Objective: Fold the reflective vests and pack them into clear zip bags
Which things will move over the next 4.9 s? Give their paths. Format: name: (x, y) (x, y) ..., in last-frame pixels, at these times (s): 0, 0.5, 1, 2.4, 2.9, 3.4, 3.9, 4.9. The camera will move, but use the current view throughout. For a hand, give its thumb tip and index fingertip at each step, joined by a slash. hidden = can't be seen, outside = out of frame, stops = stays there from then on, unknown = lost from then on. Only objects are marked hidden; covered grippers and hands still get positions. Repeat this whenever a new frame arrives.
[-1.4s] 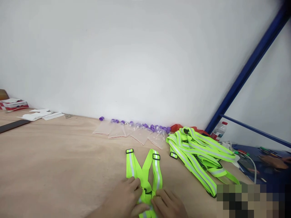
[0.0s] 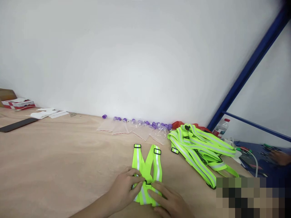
neon green reflective vest: (147, 178) (147, 177) (147, 177) (147, 169) (147, 168) (147, 165) stops
left hand: (141, 181)/(147, 184) (139, 179)/(144, 180) (143, 185)/(138, 187) (144, 188)/(148, 179) (140, 171)/(146, 165) (140, 163)/(145, 160) (143, 174)/(143, 167) (139, 175)/(143, 164)
right hand: (156, 206)/(148, 192) (157, 207)/(148, 196) (154, 205)/(147, 193) (150, 183)/(148, 179) (147, 170)/(147, 171) (149, 168)/(146, 164) (148, 177)/(144, 162) (148, 175)/(148, 161)

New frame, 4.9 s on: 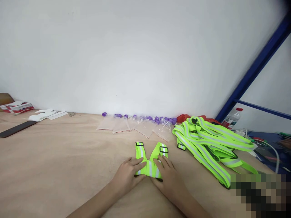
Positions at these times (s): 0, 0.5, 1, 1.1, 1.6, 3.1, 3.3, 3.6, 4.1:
neon green reflective vest: (151, 163) (150, 165) (152, 163) (152, 163) (151, 168) (151, 172) (151, 172) (150, 174) (147, 176)
left hand: (144, 176)/(148, 164) (143, 175)/(148, 164) (144, 170)/(148, 163) (144, 169)/(148, 163) (143, 161)/(143, 167) (142, 160)/(145, 158) (142, 161)/(145, 158) (141, 161)/(145, 160) (141, 161)/(144, 161)
right hand: (154, 175)/(152, 160) (154, 175)/(152, 160) (159, 177)/(154, 163) (160, 176)/(154, 164) (157, 169)/(154, 166) (156, 163)/(156, 162) (156, 164)/(156, 165) (156, 168)/(151, 167) (149, 187)/(147, 160)

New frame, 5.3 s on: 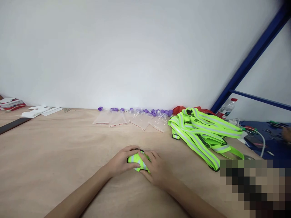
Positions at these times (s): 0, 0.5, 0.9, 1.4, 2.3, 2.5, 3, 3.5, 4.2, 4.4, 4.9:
neon green reflective vest: (140, 162) (140, 161) (141, 162) (141, 162) (147, 163) (148, 161) (149, 164) (150, 165) (151, 161) stops
left hand: (141, 167)/(143, 152) (142, 166)/(141, 150) (142, 167)/(143, 153) (143, 167)/(143, 152) (144, 164)/(141, 156) (144, 165)/(142, 156) (146, 166)/(145, 156) (146, 166)/(152, 153) (145, 161)/(149, 154) (144, 159)/(147, 152) (143, 161)/(147, 155)
right hand: (141, 169)/(139, 153) (144, 169)/(140, 155) (145, 170)/(140, 156) (146, 169)/(140, 157) (152, 151)/(150, 149) (152, 150)/(152, 154) (149, 150)/(150, 155) (150, 153)/(150, 155) (159, 152)/(163, 157) (160, 157)/(163, 161) (159, 162)/(164, 162)

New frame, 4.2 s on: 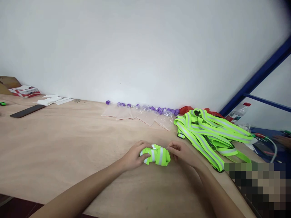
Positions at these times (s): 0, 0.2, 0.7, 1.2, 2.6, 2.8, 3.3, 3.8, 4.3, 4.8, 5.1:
neon green reflective vest: (156, 155) (155, 154) (154, 155) (152, 158) (155, 162) (155, 162) (155, 162) (153, 160) stops
left hand: (150, 155)/(154, 149) (149, 152)/(153, 147) (149, 154)/(153, 149) (149, 156)/(153, 152) (150, 163)/(158, 157) (150, 163)/(159, 157) (151, 161)/(159, 154) (150, 160)/(154, 146) (150, 161)/(151, 150) (149, 155)/(151, 152) (147, 152)/(150, 151)
right hand: (164, 148)/(168, 153) (165, 152)/(167, 156) (164, 158)/(168, 158) (163, 157)/(168, 156) (152, 154)/(151, 146) (151, 154)/(150, 144) (151, 156)/(147, 146) (152, 155)/(149, 146) (151, 157)/(149, 150) (151, 157)/(149, 152) (152, 157)/(150, 154)

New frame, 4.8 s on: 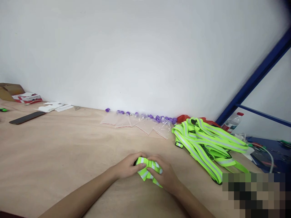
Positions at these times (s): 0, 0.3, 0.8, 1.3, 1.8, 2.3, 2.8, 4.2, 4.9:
clear zip bag: (109, 119) (109, 119) (109, 119) (109, 119) (109, 118) (108, 120) (110, 121) (149, 153) (147, 153)
left hand: (146, 164)/(149, 161) (145, 161)/(147, 160) (139, 150)/(143, 150) (112, 130)/(114, 129) (112, 128)/(111, 124) (109, 125)/(112, 124) (111, 126)/(112, 126) (147, 156)/(144, 163) (142, 150)/(142, 155)

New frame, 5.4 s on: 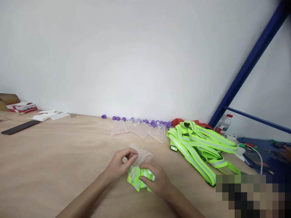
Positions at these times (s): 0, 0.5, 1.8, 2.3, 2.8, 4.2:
neon green reflective vest: (140, 179) (144, 201) (147, 202) (154, 181) (152, 174) (150, 185)
clear zip bag: (139, 159) (132, 179) (120, 177) (120, 175) (124, 170) (128, 177)
left hand: (136, 157)/(137, 158) (133, 202)/(142, 161) (132, 191)/(137, 155) (129, 189)/(136, 153) (135, 187)/(142, 153) (150, 197)/(154, 166)
right hand: (142, 178)/(139, 170) (140, 199)/(136, 187) (145, 196)/(137, 180) (152, 172)/(149, 167) (150, 164)/(150, 162) (147, 171)/(148, 166)

